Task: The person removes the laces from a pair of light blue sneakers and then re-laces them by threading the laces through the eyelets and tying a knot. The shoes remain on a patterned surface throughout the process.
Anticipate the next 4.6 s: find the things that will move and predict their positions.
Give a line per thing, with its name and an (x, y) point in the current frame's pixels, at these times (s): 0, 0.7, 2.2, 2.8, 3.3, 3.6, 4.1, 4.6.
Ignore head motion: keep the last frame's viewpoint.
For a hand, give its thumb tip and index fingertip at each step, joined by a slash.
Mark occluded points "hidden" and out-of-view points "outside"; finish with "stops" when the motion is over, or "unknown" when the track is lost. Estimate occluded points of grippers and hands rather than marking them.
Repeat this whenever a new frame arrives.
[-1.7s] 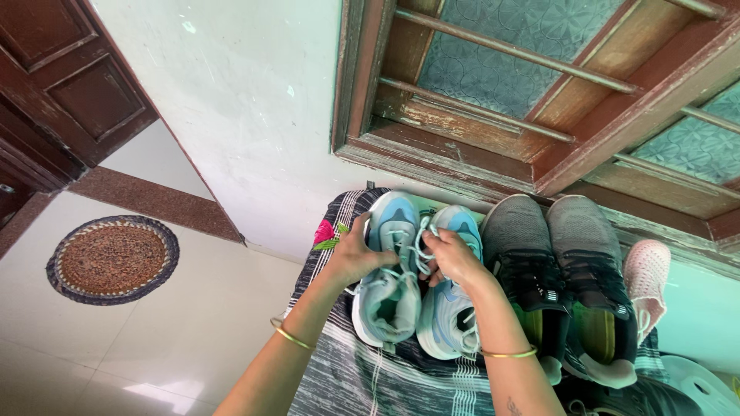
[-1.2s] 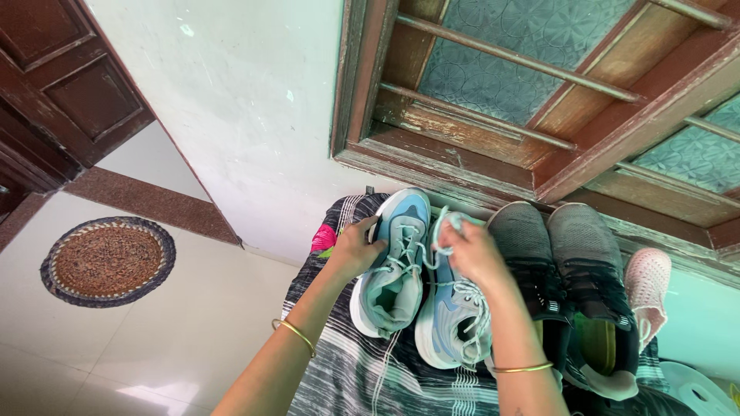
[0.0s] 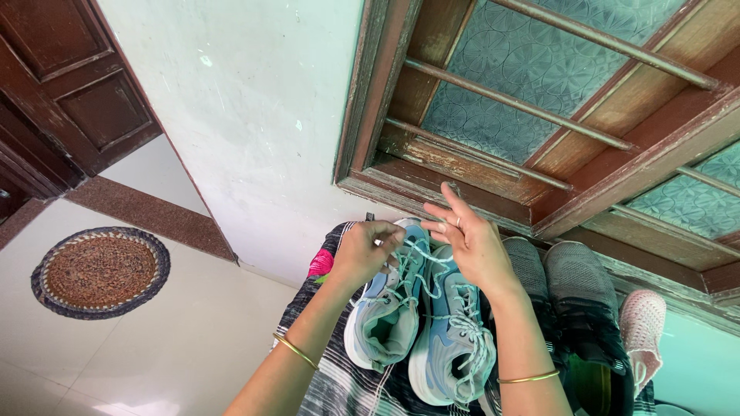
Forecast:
light blue shoelace: (419, 253) (419, 272) (391, 277) (393, 280) (390, 279) (387, 280) (386, 279) (379, 275)
left hand: (400, 241)/(401, 238) (403, 293)/(383, 277) (382, 275)/(379, 277) (387, 280)/(387, 273) (380, 276)/(377, 275) (379, 275)/(375, 275) (382, 276)/(379, 275) (373, 259)/(371, 263)
right hand: (447, 223)/(443, 182) (438, 197)/(427, 191) (401, 280)/(403, 277) (398, 285)/(398, 281) (399, 286)/(401, 282) (394, 284)/(398, 282) (389, 284)/(394, 284) (391, 283)/(407, 262)

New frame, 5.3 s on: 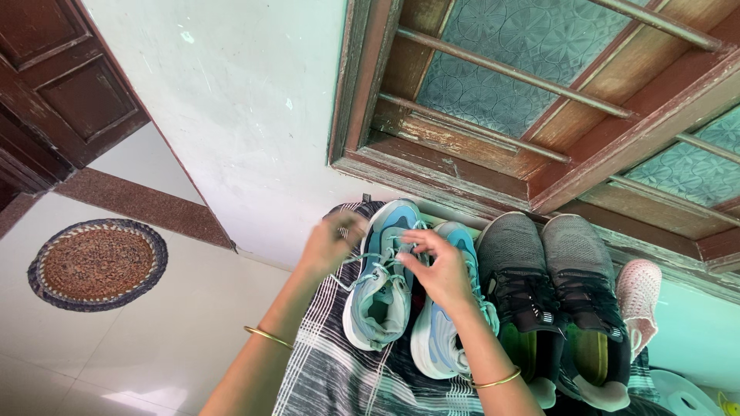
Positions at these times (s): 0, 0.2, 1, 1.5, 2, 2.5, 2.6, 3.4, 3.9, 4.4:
light blue sneaker: (383, 276) (384, 273) (395, 266) (398, 265) (399, 266) (398, 264) (398, 263) (385, 272) stops
light blue shoelace: (372, 259) (383, 257) (381, 245) (347, 228) (391, 253) (376, 240) (367, 235) (347, 220) (384, 266) (389, 266)
left hand: (363, 228)/(361, 226) (388, 253)/(381, 250) (363, 217)/(369, 233) (263, 170)/(277, 185) (401, 248)/(390, 237) (368, 223)/(352, 227) (345, 212)/(332, 220) (286, 172)/(307, 183) (388, 261)/(380, 233) (387, 259)/(375, 233)
right hand: (397, 257)/(402, 232) (400, 256)/(422, 235) (394, 260)/(423, 224) (397, 260)/(424, 225) (400, 265)/(428, 228) (400, 262)/(428, 225) (400, 263)/(427, 226) (438, 237)/(431, 238) (393, 276)/(409, 247) (407, 274)/(410, 248)

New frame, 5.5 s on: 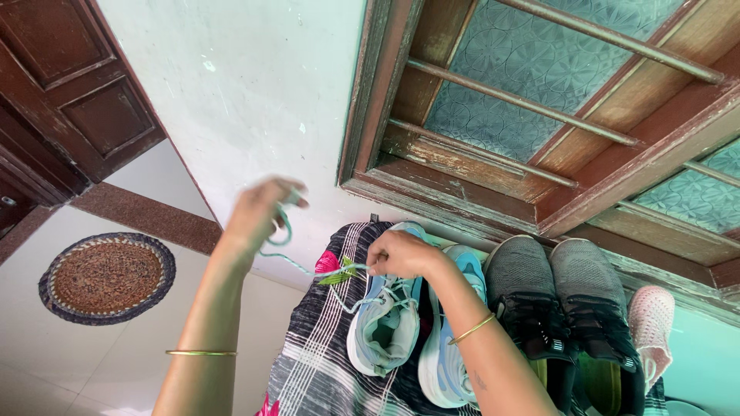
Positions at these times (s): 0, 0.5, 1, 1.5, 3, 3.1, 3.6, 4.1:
light blue shoelace: (330, 273) (377, 276) (380, 279) (381, 281) (380, 280) (374, 276) (389, 293) (395, 297)
left hand: (290, 192)/(305, 189) (385, 269)/(374, 270) (370, 253)/(373, 264) (375, 256)/(370, 267) (362, 275)/(373, 258) (347, 263)/(362, 254) (383, 292)/(390, 279) (382, 302)/(373, 295)
right hand: (372, 275)/(372, 268) (400, 284)/(420, 270) (402, 297)/(416, 294) (408, 289)/(415, 280) (403, 327)/(416, 298) (403, 327)/(415, 299) (414, 308)/(416, 301) (405, 330)/(420, 302)

